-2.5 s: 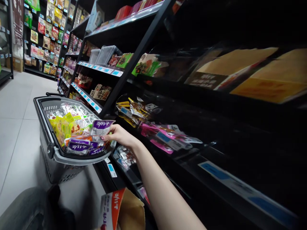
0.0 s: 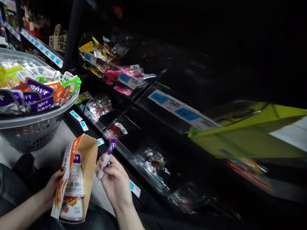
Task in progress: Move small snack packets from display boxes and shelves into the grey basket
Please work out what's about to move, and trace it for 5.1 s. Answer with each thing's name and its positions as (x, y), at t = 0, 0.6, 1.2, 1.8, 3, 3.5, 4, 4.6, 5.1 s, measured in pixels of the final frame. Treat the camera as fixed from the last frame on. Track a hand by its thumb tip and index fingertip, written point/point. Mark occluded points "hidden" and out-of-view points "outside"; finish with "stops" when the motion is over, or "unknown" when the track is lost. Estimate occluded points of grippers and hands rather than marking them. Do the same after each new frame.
orange and white cardboard display box: (75, 179) (76, 180) (75, 180) (81, 163) hidden hidden (84, 166) (80, 173) (76, 179)
purple and white snack packet: (106, 158) (109, 157) (108, 149) (107, 153) (48, 73) (39, 81) (39, 92) (36, 90) (36, 90)
purple and white snack packet: (74, 176) (75, 178) (75, 178) (78, 172) hidden hidden hidden hidden (114, 160)
left hand: (68, 170)/(75, 173) (69, 171)/(74, 174) (69, 171)/(73, 174) (67, 167)/(81, 167) unknown
right hand: (104, 165)/(105, 158) (111, 156)/(109, 155) (111, 154)/(109, 151) (107, 152)/(110, 138) (46, 76)/(54, 69) (39, 78)/(44, 76) (40, 93)/(39, 93) (73, 179)/(69, 174) (114, 172)/(117, 155)

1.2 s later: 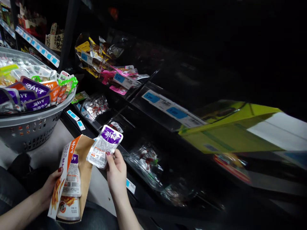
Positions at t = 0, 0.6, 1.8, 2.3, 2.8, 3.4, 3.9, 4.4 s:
orange and white cardboard display box: (72, 179) (78, 161) hidden hidden (81, 165) (77, 172) (73, 177) (73, 178)
purple and white snack packet: (105, 147) (104, 152) (45, 72) (36, 80) (35, 91) (33, 89) stops
purple and white snack packet: (72, 176) (75, 170) hidden hidden hidden hidden (110, 157) (106, 163)
left hand: (66, 170)/(70, 173) (65, 165)/(78, 166) unknown
right hand: (107, 152)/(105, 149) (103, 150)/(106, 137) (42, 75)/(51, 69) (36, 77)/(41, 76) (36, 93)/(36, 92) (70, 178)/(66, 173) (110, 169)/(113, 153) (109, 176)/(104, 178)

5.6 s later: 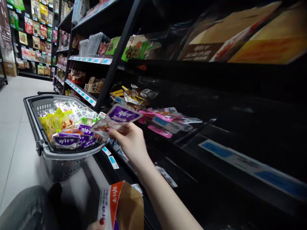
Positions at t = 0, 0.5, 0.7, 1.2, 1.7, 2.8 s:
orange and white cardboard display box: hidden hidden hidden (123, 215) outside outside
purple and white snack packet: (115, 120) (96, 127) (93, 123) (88, 132) (85, 130) (85, 127)
right hand: (108, 129)/(112, 126) (92, 135)/(91, 129) (93, 128)/(94, 120) (91, 135)/(93, 135) (84, 132)/(83, 132) (153, 229)/outside

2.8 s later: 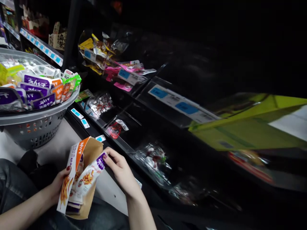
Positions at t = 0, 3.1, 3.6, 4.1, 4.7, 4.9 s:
orange and white cardboard display box: (79, 178) hidden hidden hidden (83, 170) (81, 174)
purple and white snack packet: (90, 174) (35, 71) (39, 86) (38, 90) (38, 86) (38, 86)
right hand: (104, 155)/(102, 160) (35, 63)/(41, 63) (41, 87)/(43, 89) (41, 90)/(40, 92) (75, 182)/(70, 167) (71, 182)/(66, 174)

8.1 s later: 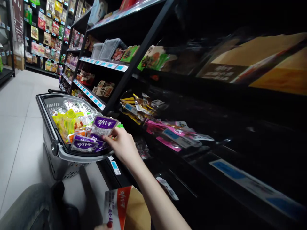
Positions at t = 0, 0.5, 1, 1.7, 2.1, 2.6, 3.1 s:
orange and white cardboard display box: hidden hidden (124, 225) outside outside outside outside
purple and white snack packet: (103, 128) (105, 130) (100, 136) (106, 137) stops
purple and white snack packet: hidden hidden hidden hidden hidden (148, 228) outside
right hand: (103, 136)/(104, 132) (103, 128)/(103, 128) (98, 134)/(99, 139) outside outside outside/(156, 221) outside

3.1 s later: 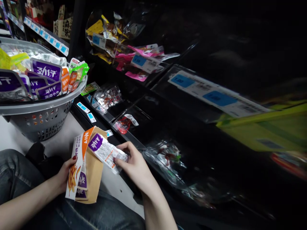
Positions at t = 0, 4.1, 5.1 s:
orange and white cardboard display box: (86, 166) hidden (12, 197)
purple and white snack packet: (108, 153) (32, 71) (32, 71)
right hand: (115, 157)/(117, 150) (25, 46)/(30, 52) unknown

